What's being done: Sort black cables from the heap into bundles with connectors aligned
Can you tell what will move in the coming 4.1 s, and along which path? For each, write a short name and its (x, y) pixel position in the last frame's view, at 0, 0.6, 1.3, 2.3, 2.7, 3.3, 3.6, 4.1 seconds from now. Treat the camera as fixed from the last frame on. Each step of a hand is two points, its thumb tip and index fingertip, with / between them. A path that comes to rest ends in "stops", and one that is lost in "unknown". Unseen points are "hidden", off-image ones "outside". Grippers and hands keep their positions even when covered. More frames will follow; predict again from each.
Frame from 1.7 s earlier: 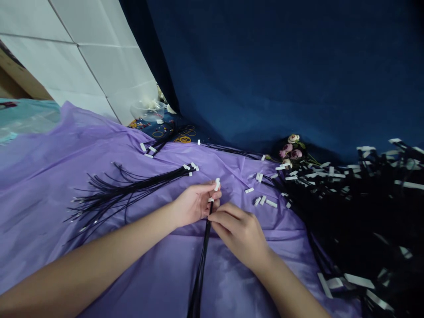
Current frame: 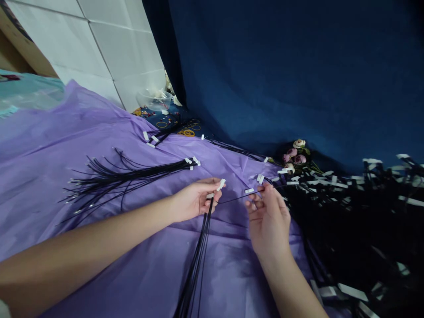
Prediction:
black wire bundle with white connector: (204, 236) (203, 236) (196, 232) (196, 231) (198, 233) (209, 235) (207, 236) (203, 236)
small white plastic connector: (221, 184) (219, 183) (212, 176) (213, 175) (215, 177) (218, 180) stops
left hand: (223, 186)/(222, 187) (221, 185)/(220, 186) (213, 177)/(216, 177) (215, 178)/(214, 179) (218, 178)/(215, 181) (220, 181)/(219, 182) stops
right hand: (267, 185)/(264, 187) (269, 184)/(266, 187) (242, 195)/(240, 197) (246, 194)/(244, 196) (269, 188)/(270, 193) (281, 191)/(284, 201) (274, 190)/(276, 197) (272, 185)/(272, 196)

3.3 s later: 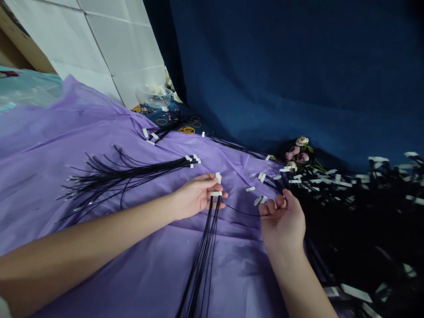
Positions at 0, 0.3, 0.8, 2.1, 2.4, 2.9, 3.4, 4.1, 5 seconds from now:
right hand: (283, 190)/(286, 200) (277, 188)/(278, 195) (275, 183)/(274, 194) (249, 190)/(261, 206) (251, 189)/(262, 205) (251, 191)/(263, 207) (248, 190)/(258, 207) (240, 194)/(247, 205) (234, 199)/(240, 210)

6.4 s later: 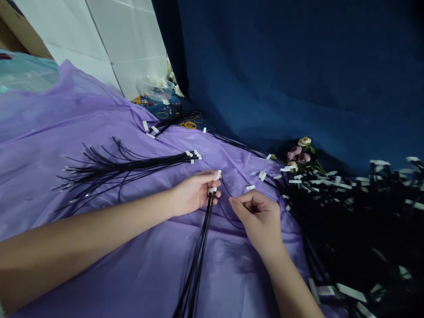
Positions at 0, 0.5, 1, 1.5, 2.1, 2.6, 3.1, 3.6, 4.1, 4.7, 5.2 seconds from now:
black wire bundle with white connector: (205, 230) (204, 230) (204, 230) (204, 231) (204, 231) (204, 232) (204, 238) stops
small white plastic connector: (218, 175) (218, 175) (218, 175) (218, 176) (220, 177) (220, 178) (224, 181) stops
left hand: (221, 175)/(219, 179) (221, 175)/(219, 179) (221, 175)/(219, 178) (222, 176)/(220, 178) (224, 179)/(220, 179) (224, 179)/(221, 179) (227, 185)/(225, 182) (229, 186)/(225, 184) stops
right hand: (232, 199)/(238, 210) (233, 199)/(237, 210) (235, 199)/(240, 210) (244, 193)/(248, 202) (241, 199)/(243, 208) (243, 196)/(247, 208) (240, 195)/(238, 190) (237, 196)/(235, 195) (237, 196)/(235, 199) stops

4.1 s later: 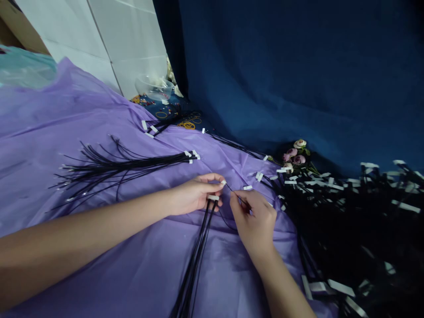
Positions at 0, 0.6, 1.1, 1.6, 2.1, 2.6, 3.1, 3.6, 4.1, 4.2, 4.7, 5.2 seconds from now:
right hand: (235, 196)/(233, 198) (236, 195)/(233, 198) (237, 196)/(233, 199) (237, 194)/(233, 198) (234, 193)/(231, 189) (232, 194)/(229, 194) (232, 194)/(229, 193) (230, 202)/(224, 198) (221, 214)/(216, 220) (221, 214)/(217, 221) (222, 213)/(219, 222) (226, 214)/(221, 214)

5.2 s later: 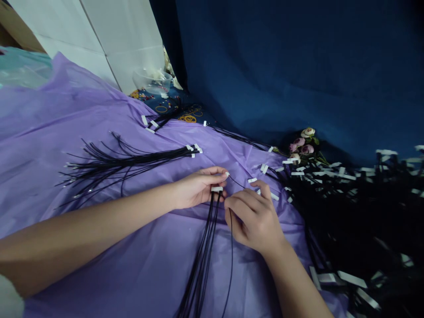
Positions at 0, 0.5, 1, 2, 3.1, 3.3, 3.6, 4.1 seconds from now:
right hand: (230, 207)/(225, 208) (233, 202)/(231, 203) (241, 189)/(241, 192) (299, 178)/(261, 207) (241, 188)/(228, 219) (240, 188)/(227, 219) (239, 188)/(227, 222) (240, 187)/(226, 215)

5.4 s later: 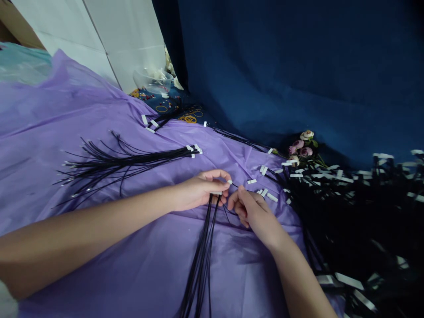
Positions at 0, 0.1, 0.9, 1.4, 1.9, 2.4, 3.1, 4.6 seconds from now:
small white plastic connector: (229, 182) (229, 183) (230, 187) (230, 188) (232, 192) (232, 190) (232, 192) (227, 182)
left hand: (231, 186)/(231, 183) (231, 187)/(230, 184) (232, 194)/(230, 189) (233, 192)/(231, 188) (233, 197)/(231, 194) (234, 195)/(232, 192) (235, 198)/(232, 195) (229, 185)/(229, 183)
right hand: (237, 185)/(230, 209) (236, 186)/(230, 211) (233, 191)/(230, 217) (232, 195)/(235, 216) (230, 198)/(235, 220) (229, 199)/(225, 216) (229, 202)/(222, 218) (240, 187)/(236, 192)

